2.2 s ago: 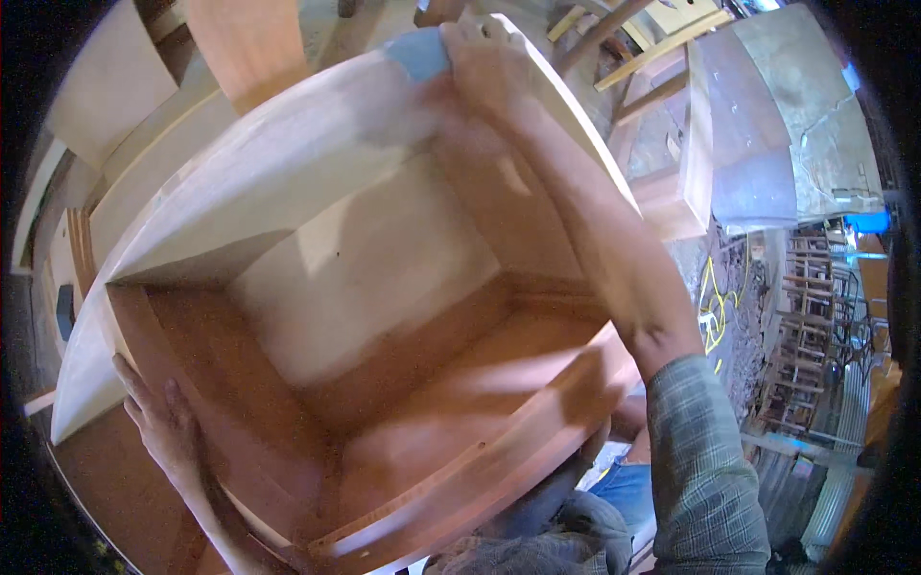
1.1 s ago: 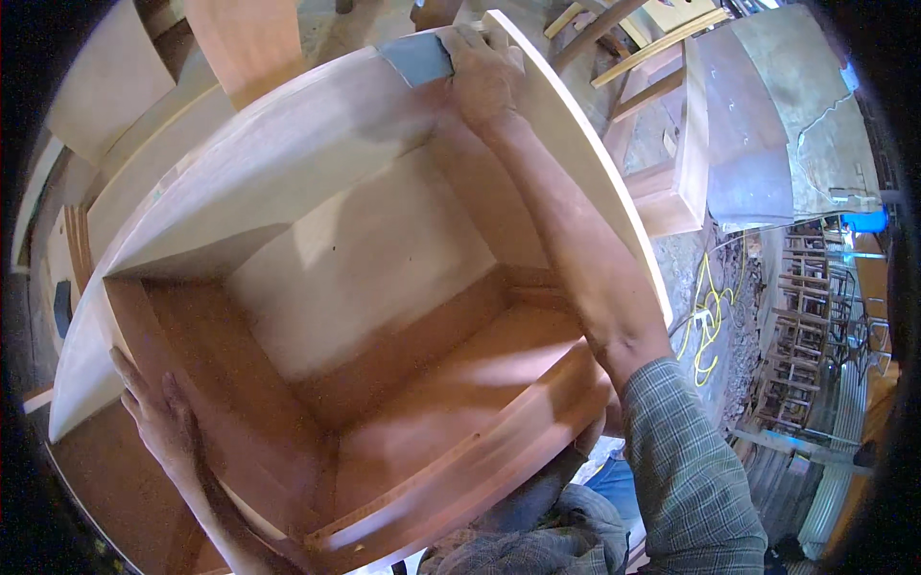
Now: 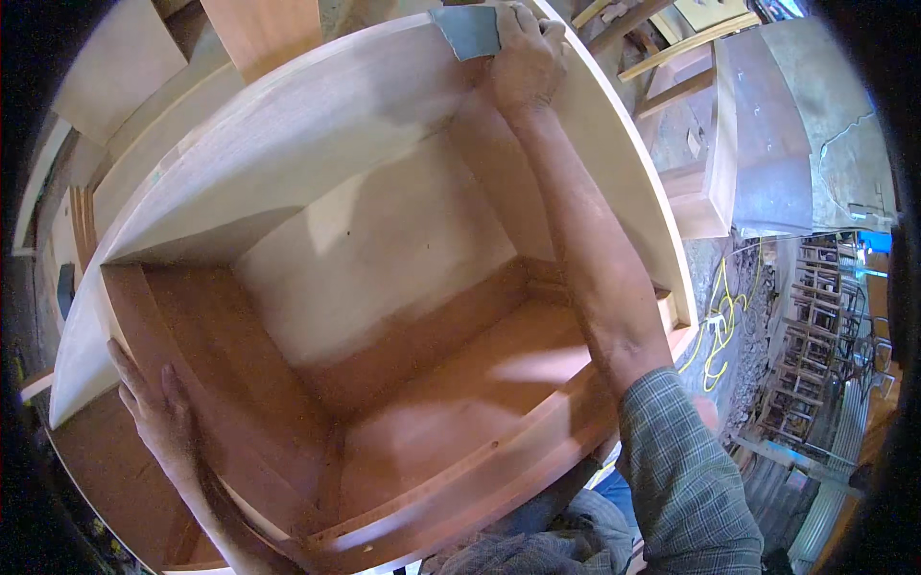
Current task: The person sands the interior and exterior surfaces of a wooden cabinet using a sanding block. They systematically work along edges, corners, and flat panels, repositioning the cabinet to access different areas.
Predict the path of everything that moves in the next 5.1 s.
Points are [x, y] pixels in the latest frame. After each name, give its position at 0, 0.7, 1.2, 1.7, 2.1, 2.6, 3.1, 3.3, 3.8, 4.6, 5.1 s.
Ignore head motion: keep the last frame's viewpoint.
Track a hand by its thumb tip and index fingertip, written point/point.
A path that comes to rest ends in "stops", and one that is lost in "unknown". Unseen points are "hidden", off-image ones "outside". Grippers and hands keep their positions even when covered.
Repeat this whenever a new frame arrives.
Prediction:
blue-gray sandpaper: [472, 30] [471, 22] [470, 20] [488, 25] [445, 22] [264, 144] [598, 384] [564, 352] [547, 257] [613, 261] [569, 244]
left hand: [159, 370]/[111, 338] [158, 368]/[111, 336] [159, 368]/[112, 337] [158, 369]/[110, 339] [161, 367]/[111, 335] [165, 369]/[110, 338] [182, 329]/[117, 304] [168, 372]/[123, 349] [311, 542]/[279, 535] [230, 562]/[190, 530] [244, 468]/[184, 431]
right hand: [506, 30]/[507, 11] [500, 26]/[496, 14] [482, 32]/[482, 17] [479, 41]/[486, 22] [441, 63]/[454, 49] [304, 118]/[299, 99] [591, 386]/[580, 347] [570, 355]/[561, 323] [559, 282]/[550, 261] [607, 286]/[602, 244] [556, 283]/[552, 238]

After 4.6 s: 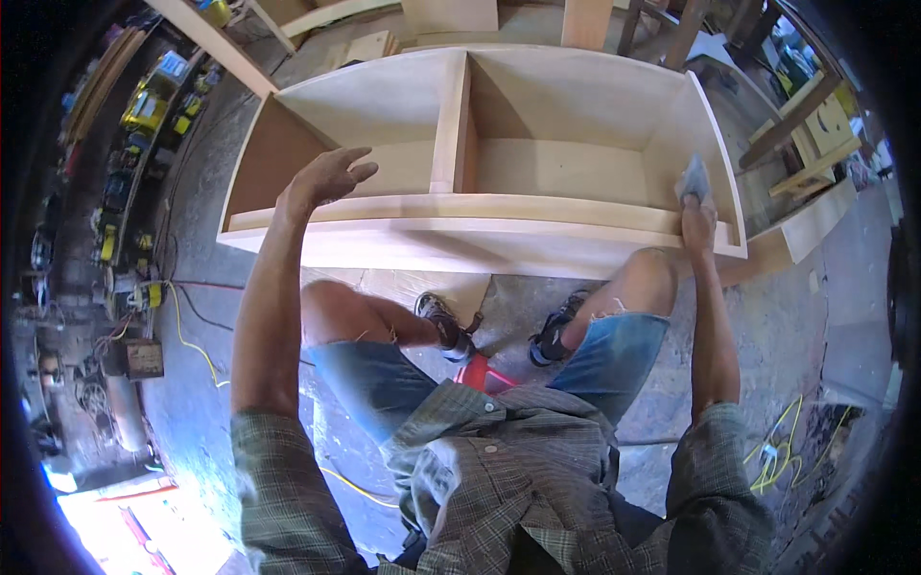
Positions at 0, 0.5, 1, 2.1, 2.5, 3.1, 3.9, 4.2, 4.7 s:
blue-gray sandpaper: [694, 181] [671, 157] [556, 57] [578, 59] [565, 59] [510, 104] [509, 55] [521, 57] [493, 57]
left hand: [375, 172]/[366, 153] [463, 142]/[450, 112] [460, 114]/[450, 83] [458, 121]/[453, 82] [458, 121]/[455, 83] [481, 84]/[485, 81] [468, 94]/[460, 73] [462, 116]/[451, 84] [462, 119]/[452, 81]
right hand: [687, 188]/[691, 176] [660, 167]/[666, 163] [567, 69]/[549, 47] [567, 68]/[567, 48] [570, 67]/[561, 53] [502, 95]/[500, 89] [529, 63]/[516, 46] [524, 65]/[516, 47] [518, 59]/[508, 47]

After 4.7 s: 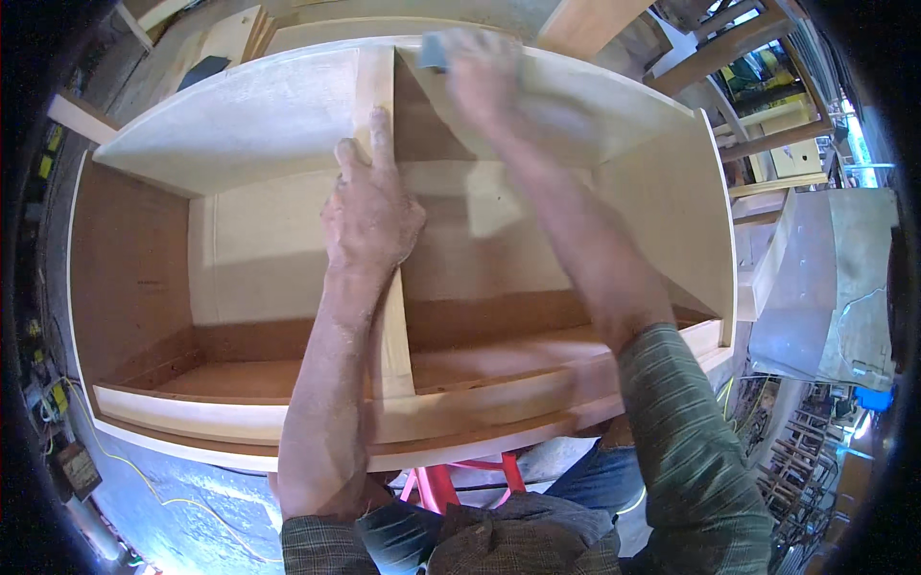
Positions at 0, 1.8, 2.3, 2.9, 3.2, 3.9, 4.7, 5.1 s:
blue-gray sandpaper: [436, 52] [521, 63] [530, 59] [505, 66] [469, 55] [534, 66] [378, 57] [379, 59]
right hand: [480, 60]/[465, 37] [519, 70]/[511, 50] [519, 67]/[521, 47] [523, 68]/[513, 46] [492, 69]/[481, 44] [554, 82]/[549, 50] [410, 68]/[399, 37] [415, 59]/[402, 37]

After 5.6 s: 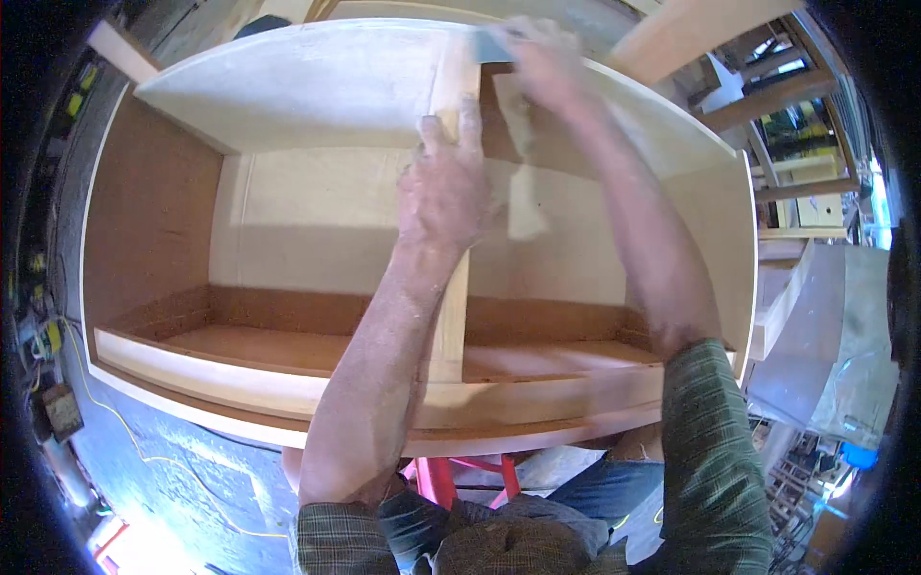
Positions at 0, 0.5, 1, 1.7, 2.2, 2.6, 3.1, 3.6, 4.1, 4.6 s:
blue-gray sandpaper: [492, 45] [618, 87] [650, 102] [647, 107] [693, 149] [709, 144] [710, 145] [709, 147] [672, 125] [682, 121]
left hand: [469, 185]/[454, 102] [460, 180]/[450, 102] [453, 170]/[450, 98] [452, 161]/[462, 95] [446, 167]/[458, 97] [448, 165]/[461, 94] stops
right hand: [502, 50]/[496, 31] [609, 87]/[605, 62] [636, 109]/[641, 86] [655, 125]/[661, 98] [693, 154]/[706, 130] [708, 151]/[715, 130] [706, 152]/[716, 132] [705, 160]/[716, 135] [674, 133]/[684, 110] [671, 134]/[675, 123]

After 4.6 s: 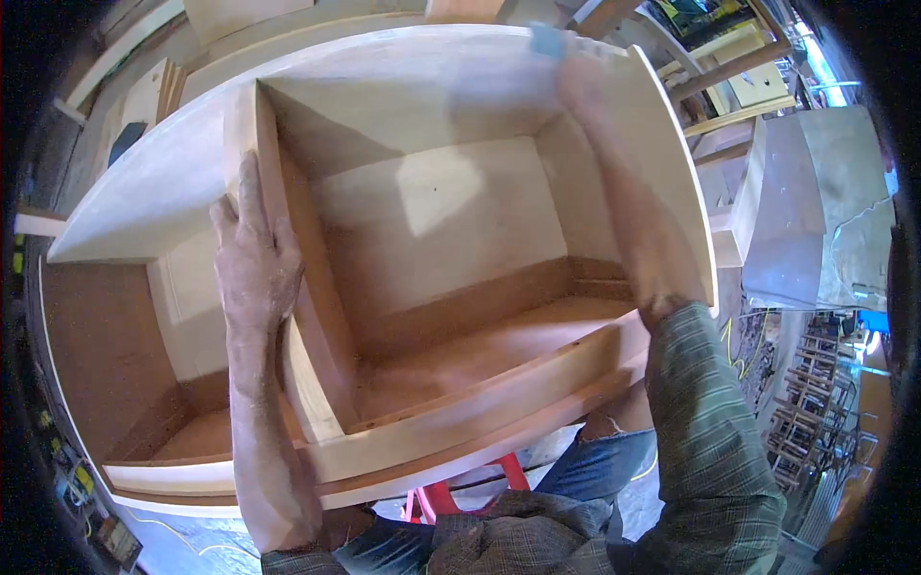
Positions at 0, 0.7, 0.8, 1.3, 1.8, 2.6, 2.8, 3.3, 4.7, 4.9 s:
blue-gray sandpaper: [548, 40] [466, 53] [545, 49] [594, 57] [524, 52] [504, 65] [493, 74] [466, 98] [585, 47] [601, 52]
left hand: [275, 221]/[246, 156] [274, 219]/[251, 151] [275, 220]/[252, 150] [266, 224]/[244, 156] [259, 222]/[245, 153] [255, 213]/[238, 158] [263, 213]/[248, 156] [263, 227]/[242, 159] [255, 230]/[233, 164] [269, 223]/[248, 157]
right hand: [539, 59]/[542, 46] [510, 59]/[519, 28] [558, 59]/[561, 35] [606, 66]/[604, 41] [557, 53]/[559, 31] [551, 62]/[550, 37] [580, 62]/[581, 37] [548, 65]/[547, 38] [593, 63]/[591, 36] [616, 62]/[615, 37]

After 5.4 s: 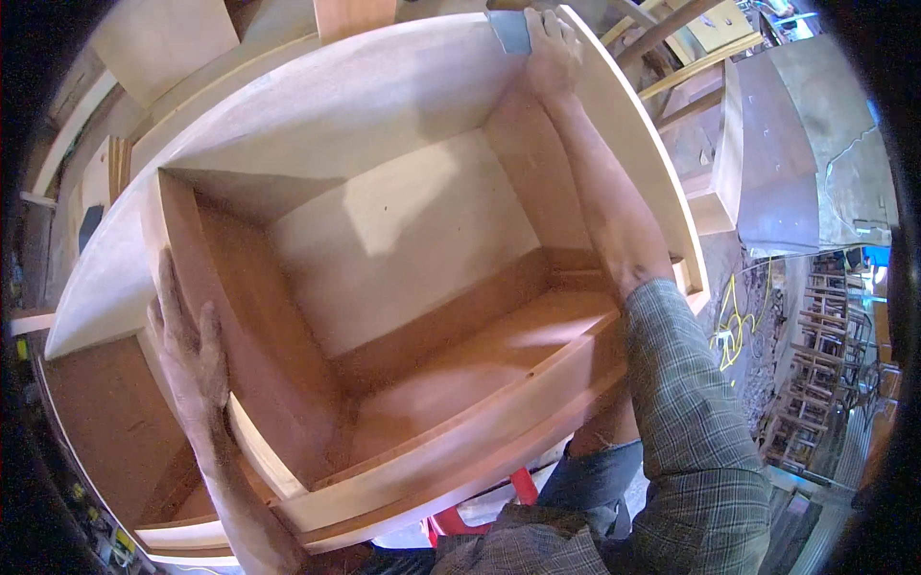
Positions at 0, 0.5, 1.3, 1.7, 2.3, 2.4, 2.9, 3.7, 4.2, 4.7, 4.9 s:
blue-gray sandpaper: [512, 32] [512, 29] [477, 30] [473, 23] [467, 13] [506, 18] [390, 50] [420, 38] [412, 40] [396, 46] [406, 42]
right hand: [532, 37]/[529, 9] [516, 33]/[516, 9] [486, 48]/[486, 23] [484, 72]/[482, 53] [464, 50]/[464, 19] [476, 43]/[483, 20] [422, 56]/[403, 27] [444, 51]/[421, 26] [439, 45]/[424, 29] [435, 48]/[420, 27] [438, 47]/[433, 30]

